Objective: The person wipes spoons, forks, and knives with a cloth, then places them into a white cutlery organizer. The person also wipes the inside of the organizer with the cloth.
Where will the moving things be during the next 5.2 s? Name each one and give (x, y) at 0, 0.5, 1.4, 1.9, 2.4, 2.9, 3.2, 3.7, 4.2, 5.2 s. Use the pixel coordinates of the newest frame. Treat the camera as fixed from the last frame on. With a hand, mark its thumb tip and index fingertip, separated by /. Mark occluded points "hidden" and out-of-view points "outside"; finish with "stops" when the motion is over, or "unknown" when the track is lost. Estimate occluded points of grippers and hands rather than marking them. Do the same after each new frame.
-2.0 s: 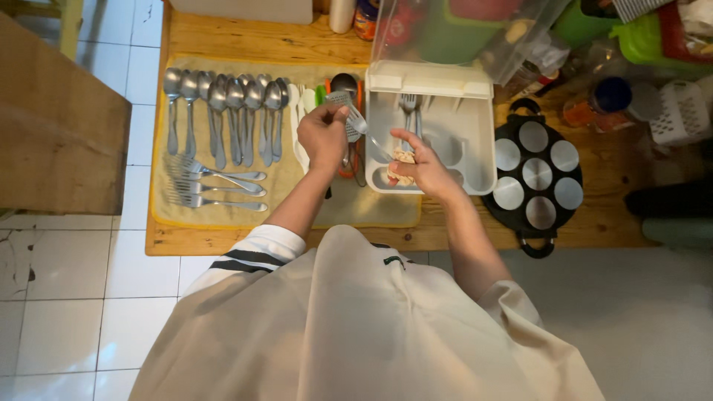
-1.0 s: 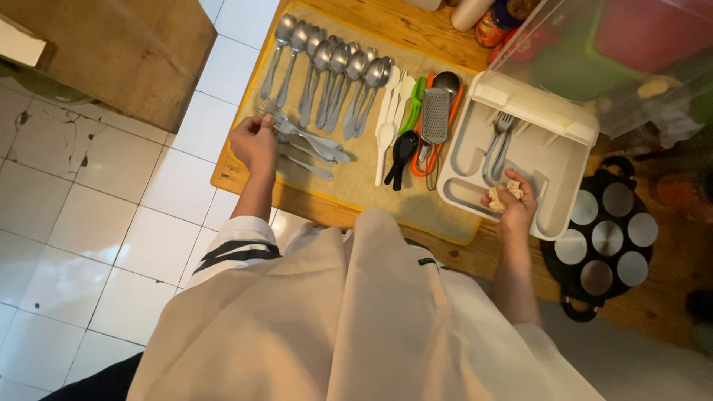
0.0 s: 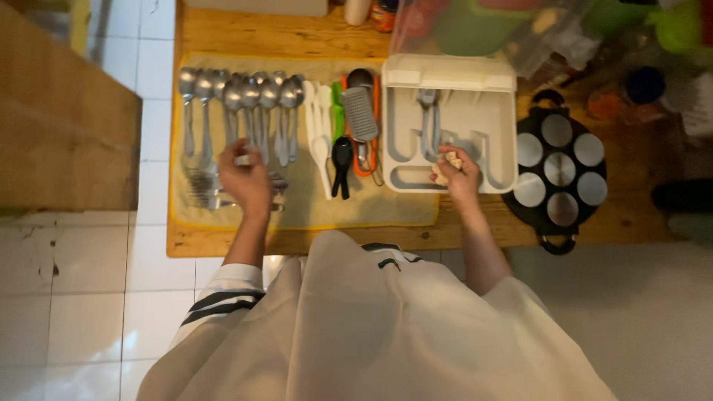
crumpled beige cloth: (448, 167) (448, 162) (472, 137) (459, 118) (456, 133) (463, 121) (497, 109) (433, 147) (415, 151) (409, 170)
metal fork: hidden hidden (428, 133) (427, 141) (445, 137) (437, 138) (424, 151) (424, 141) (413, 156) (301, 118)
left hand: (252, 150)/(243, 140) (424, 129)/(420, 131) (432, 140)/(432, 139) (429, 148)/(434, 150) (438, 153)/(448, 157) (431, 155)/(438, 160) (421, 161)/(426, 164) (428, 154)/(426, 163) (396, 114)/(395, 117) (245, 100)/(251, 110)
right hand: (437, 159)/(442, 148) (442, 159)/(463, 145) (480, 126)/(479, 118) (455, 115)/(453, 112) (453, 129)/(452, 130) (455, 116)/(459, 118) (489, 103)/(496, 104) (425, 137)/(429, 147) (402, 149)/(411, 153) (396, 168)/(400, 154)

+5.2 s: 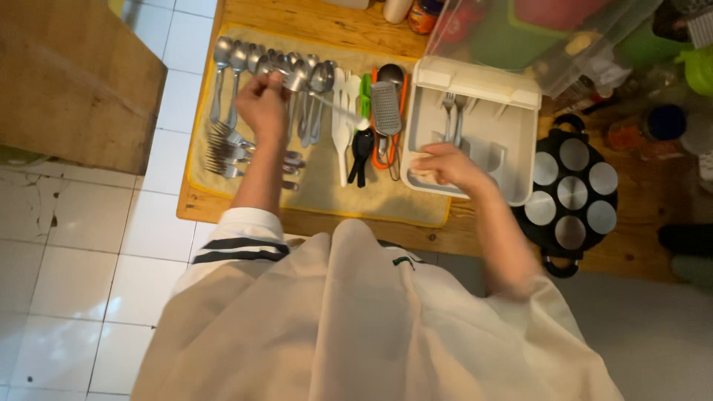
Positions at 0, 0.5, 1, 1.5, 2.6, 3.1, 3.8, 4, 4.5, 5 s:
crumpled beige cloth: (423, 169) (457, 172) (457, 169) (457, 170) (458, 171) (459, 167) (500, 170) (507, 163) (489, 138) (484, 138)
metal fork: (326, 102) (260, 150) stops
left hand: (277, 75)/(281, 85) (224, 113)/(224, 117) (221, 147)/(218, 147) (224, 149)/(213, 146) (216, 134)/(216, 124) (360, 112)/(367, 107) (462, 128)/(459, 130) (462, 131)/(455, 130) (462, 152)/(464, 153) (464, 163)/(464, 160)
right hand: (412, 164)/(417, 153) (449, 160)/(456, 155) (450, 158)/(459, 155) (449, 160)/(462, 157) (452, 161)/(458, 160) (455, 159)/(463, 156) (523, 160)/(516, 155) (522, 157)/(518, 154) (491, 131)/(496, 126) (480, 131)/(501, 124)

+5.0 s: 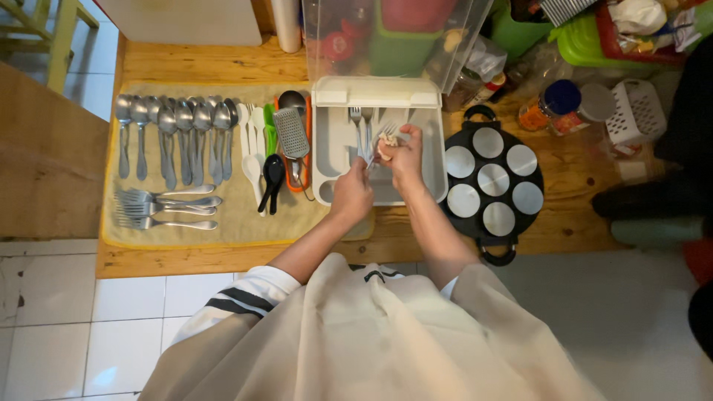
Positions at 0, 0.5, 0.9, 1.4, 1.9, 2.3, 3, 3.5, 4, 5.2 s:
crumpled beige cloth: (387, 146) (385, 124) (369, 158) (380, 145) (401, 127) (351, 148) (328, 166) (285, 176) (252, 166) (242, 173)
metal fork: (374, 154) (352, 161) (351, 165) (356, 159) (342, 149) (353, 135) (322, 160) (259, 160) (179, 196) hidden
left hand: (365, 174)/(367, 171) (340, 184)/(342, 171) (340, 174)/(342, 167) (343, 183)/(345, 157) (329, 166)/(330, 163) (344, 160)/(346, 163) (284, 122)/(284, 121) (209, 133)/(208, 134) (128, 190)/(127, 189) (132, 189)/(121, 184)
right hand: (380, 140)/(400, 130) (380, 133)/(379, 110) (372, 163)/(363, 162) (374, 148)/(370, 144) (397, 121)/(399, 116) (348, 135)/(352, 140) (319, 170)/(322, 166) (279, 181)/(282, 177) (248, 171)/(251, 167) (233, 185)/(230, 171)

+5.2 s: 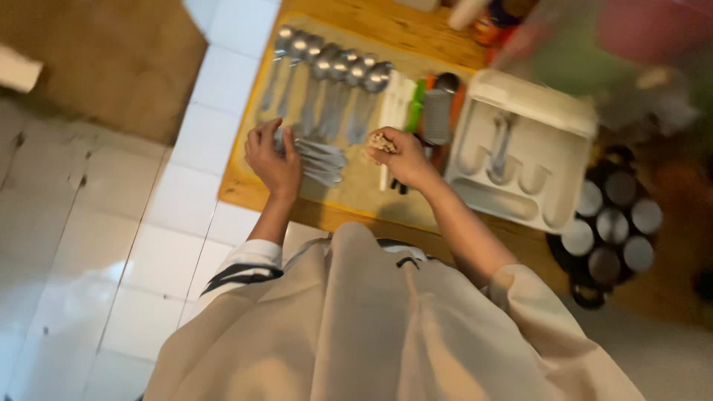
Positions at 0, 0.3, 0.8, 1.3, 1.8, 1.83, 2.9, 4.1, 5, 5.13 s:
crumpled beige cloth: (381, 143) (456, 154) (526, 189) (543, 206) (538, 158) (534, 158) (525, 165) (528, 154) (470, 165) (460, 165)
metal fork: hidden hidden hidden hidden (520, 154) (519, 154) (510, 170) (527, 150) (457, 134) (441, 130)
left hand: (288, 128)/(281, 121) (411, 128)/(416, 124) (503, 148)/(499, 149) (506, 141)/(496, 141) (502, 164)/(504, 165) (504, 165)/(507, 168) (498, 188)/(501, 176) (509, 159)/(498, 164) (438, 87)/(434, 89) (417, 88)/(413, 90)
right hand: (369, 152)/(369, 137) (449, 153)/(455, 140) (525, 185)/(529, 178) (540, 202)/(545, 195) (547, 154)/(544, 146) (542, 152)/(540, 144) (535, 173)/(510, 152) (525, 141)/(520, 152) (457, 156)/(460, 166) (453, 160)/(457, 168)

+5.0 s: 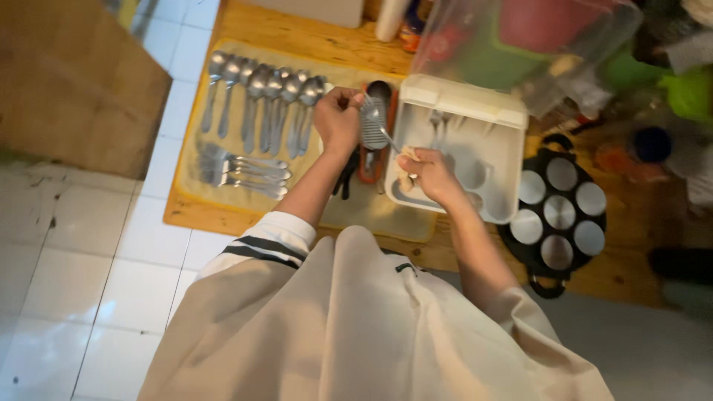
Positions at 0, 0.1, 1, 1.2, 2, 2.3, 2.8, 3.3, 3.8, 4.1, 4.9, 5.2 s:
crumpled beige cloth: (407, 167) (401, 168) (448, 174) (449, 175) (454, 181) (460, 186) (464, 183) (470, 178) (466, 157) (448, 157) (442, 166) (450, 156)
metal fork: (389, 138) (375, 136) (250, 161) (249, 160) hidden hidden hidden hidden hidden hidden hidden hidden
metal fork: hidden hidden hidden hidden hidden (437, 140) (437, 140) (440, 143) (458, 152) (440, 162) (425, 172) (426, 167)
left hand: (362, 95)/(358, 97) (342, 98)/(339, 100) (211, 145)/(207, 147) (212, 148)/(206, 148) (277, 136)/(273, 129) (377, 131)/(379, 125) (441, 143)/(433, 142) (444, 139)/(434, 138) (443, 164)/(442, 165) (431, 173)/(429, 174) (414, 175)/(412, 174) (413, 173)/(413, 170)
right hand: (393, 160)/(398, 169) (393, 164)/(399, 171) (449, 160)/(451, 164) (450, 160)/(451, 165) (452, 169)/(455, 172) (461, 175)/(458, 179) (468, 174)/(462, 176) (489, 173)/(473, 171) (475, 151)/(471, 146) (450, 147)/(472, 139) (446, 167)/(437, 167) (451, 160)/(444, 154)

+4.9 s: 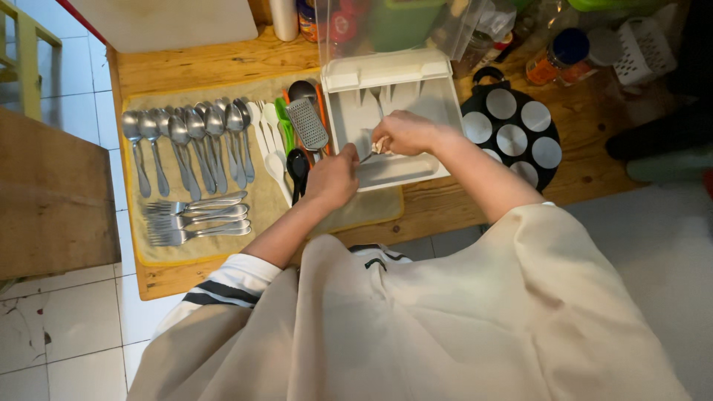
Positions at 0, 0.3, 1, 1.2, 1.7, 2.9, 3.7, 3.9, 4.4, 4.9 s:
crumpled beige cloth: (381, 145) (384, 133) (359, 140) (365, 141) (343, 156) (300, 163) (313, 158) (313, 156) (341, 155) (412, 152)
metal fork: (367, 157) (365, 152) (362, 128) (362, 130) (333, 146) (200, 202) (198, 208) (199, 207) hidden hidden
left hand: (354, 166)/(353, 165) (352, 164)/(352, 161) (350, 150)/(353, 154) (355, 156)/(354, 160) (308, 114)/(306, 116) (161, 191)/(158, 194) (164, 219)/(142, 224) (165, 218)/(141, 220) (219, 168)/(209, 161) (376, 122)/(375, 122)
right hand: (385, 145)/(377, 148) (386, 137)/(378, 133) (359, 125)/(356, 132) (359, 130)/(359, 137) (336, 163)/(343, 164) (294, 157)/(298, 159) (307, 152)/(310, 153) (306, 151)/(309, 152) (333, 151)/(336, 147) (411, 139)/(409, 143)

